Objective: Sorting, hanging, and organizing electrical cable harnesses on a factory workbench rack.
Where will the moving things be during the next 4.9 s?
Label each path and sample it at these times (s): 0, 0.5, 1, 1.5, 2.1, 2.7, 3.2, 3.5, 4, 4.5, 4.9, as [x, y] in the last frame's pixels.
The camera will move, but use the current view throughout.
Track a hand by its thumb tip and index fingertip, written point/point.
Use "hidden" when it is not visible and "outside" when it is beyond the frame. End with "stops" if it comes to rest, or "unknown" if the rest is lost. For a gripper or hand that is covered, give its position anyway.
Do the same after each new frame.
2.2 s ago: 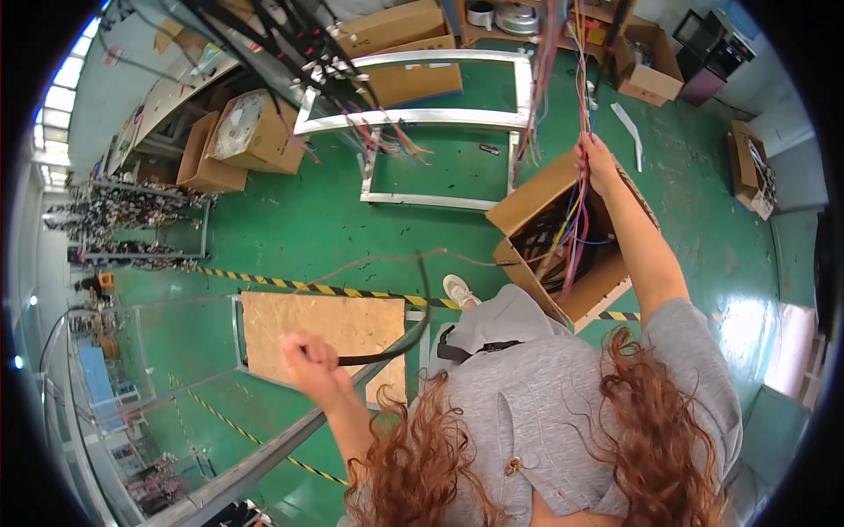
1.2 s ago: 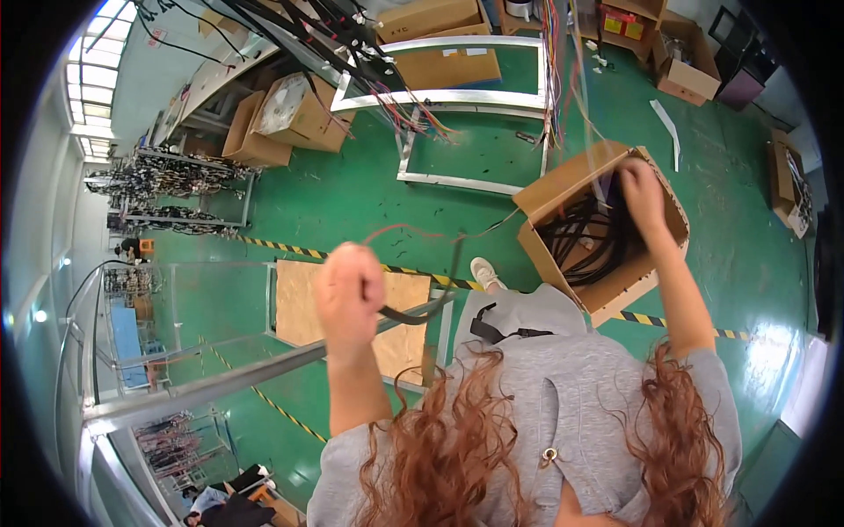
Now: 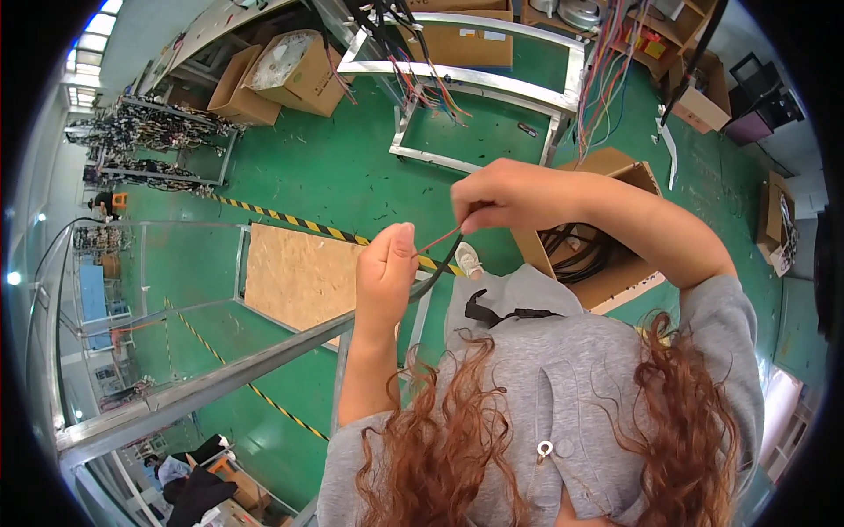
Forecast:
black cable sleeve: [435, 274] [432, 282] [429, 289] [452, 295] [439, 299] [425, 304] [436, 275] [446, 253] [477, 254] [455, 246] [436, 238]
thin red pull wire: [437, 241] [441, 244] [444, 246] [448, 248] [436, 248] [423, 249] [453, 253] [471, 256] [501, 261] [492, 241] [457, 232]
left hand: [399, 225]/[416, 261] [386, 225]/[425, 236] [402, 237]/[427, 232] [440, 273]/[431, 268] [429, 262]/[417, 267] [379, 262]/[386, 286] [395, 247]/[433, 260] [429, 264]/[453, 284] [475, 316]/[487, 278] [450, 280]/[468, 246] [431, 265]/[438, 254]
right hand: [466, 246]/[463, 229] [430, 253]/[429, 242] [431, 260]/[426, 240] [484, 257]/[475, 246] [458, 258]/[458, 249] [473, 255]/[456, 251] [465, 251]/[479, 237] [468, 247]/[465, 231] [551, 262]/[551, 257] [537, 233]/[533, 229] [485, 237]/[520, 218]

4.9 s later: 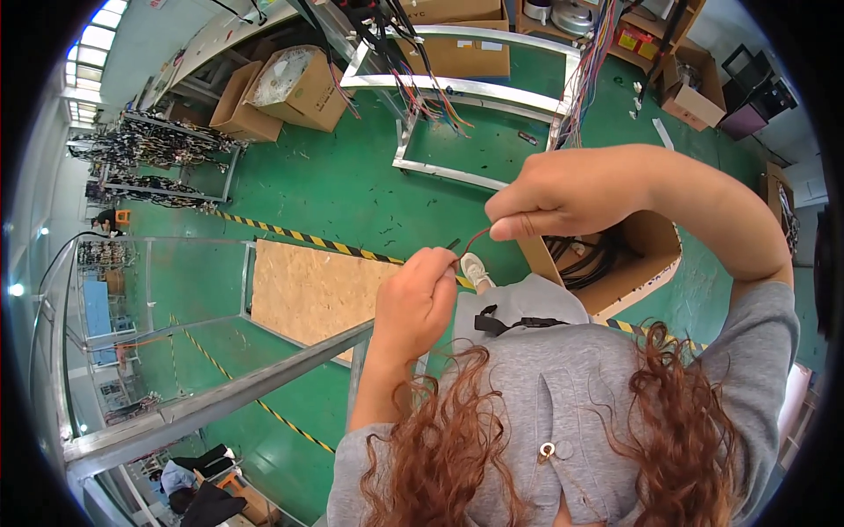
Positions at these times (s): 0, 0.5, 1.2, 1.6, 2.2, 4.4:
black cable sleeve: [452, 245] [478, 276] [477, 261] [540, 248] [580, 270] [602, 286]
thin red pull wire: [475, 237] [496, 237] [492, 247] hidden hidden [673, 193]
left hand: [449, 271]/[454, 261] [458, 272]/[473, 249] [460, 259]/[452, 270] [560, 202]/[555, 218] [622, 201]/[623, 218] [655, 189]/[658, 184]
right hand: [504, 240]/[535, 221] [518, 240]/[554, 228] [529, 249]/[558, 226] [599, 218]/[617, 216] [677, 195]/[679, 198] [647, 244]/[651, 239]

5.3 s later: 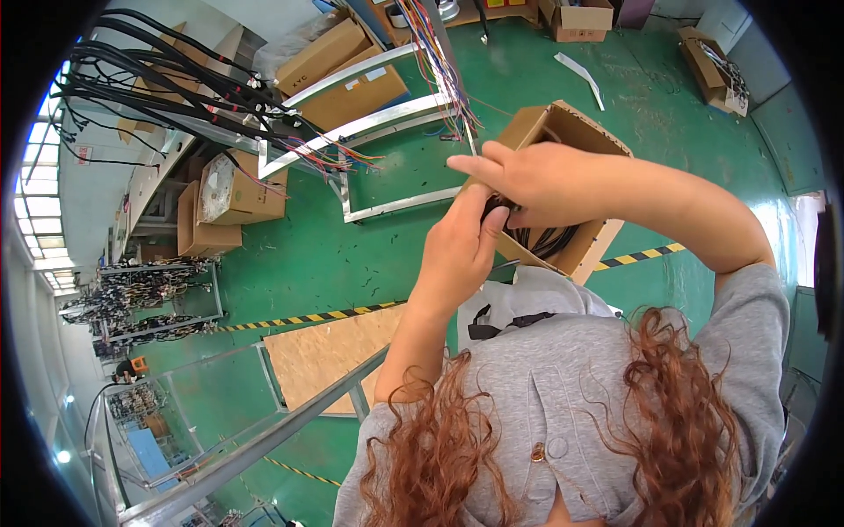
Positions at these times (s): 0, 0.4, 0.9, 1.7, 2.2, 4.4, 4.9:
black cable sleeve: [496, 204] [474, 242] [447, 286] [429, 298] [434, 277] [374, 153] hidden
thin red pull wire: hidden hidden [436, 232] hidden hidden [581, 449] hidden
bunch of multicolored wires: [439, 66] [439, 66] [439, 66] [439, 66] [439, 66] outside hidden
left hand: [496, 209]/[501, 198] [478, 211]/[477, 209] [432, 239]/[424, 242] [421, 240]/[412, 248] [275, 172]/[287, 190] outside [619, 438]/[657, 431]
right hand: [517, 215]/[463, 164] [501, 203]/[489, 190] [469, 218]/[467, 201] [446, 234]/[423, 225] [570, 328]/[577, 324] outside unknown

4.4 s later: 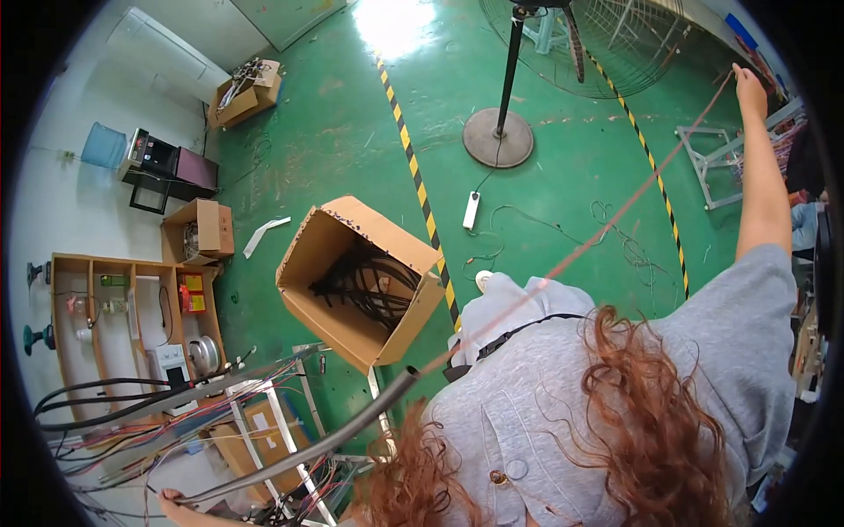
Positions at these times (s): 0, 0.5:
left hand: [154, 490]/[162, 491] [532, 262]/[518, 212]

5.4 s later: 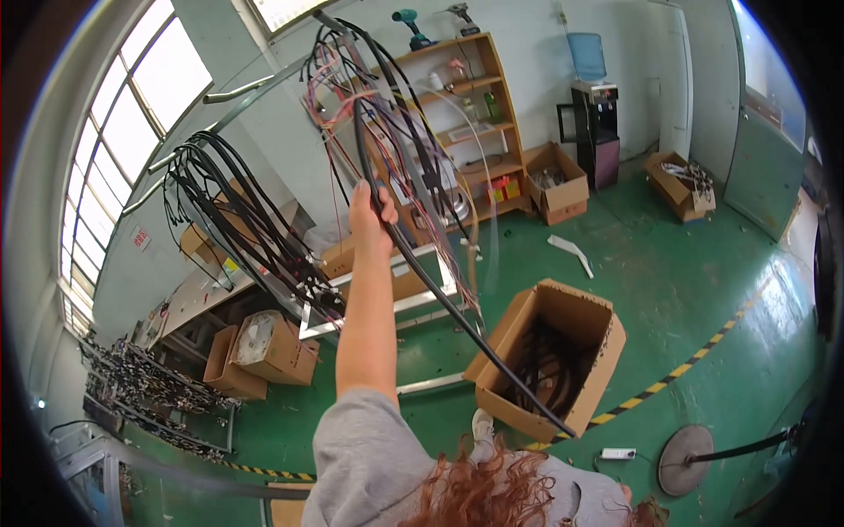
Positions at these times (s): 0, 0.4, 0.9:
black cable sleeve: [442, 300] [382, 225] [365, 219]
bunch of multicolored wires: [336, 112] [353, 101] [404, 125]
left hand: [362, 181]/[374, 177] [357, 127]/[367, 121] [361, 126]/[372, 116]
right hand: [614, 488]/[618, 489] [565, 237]/[563, 246] [395, 159]/[398, 128]

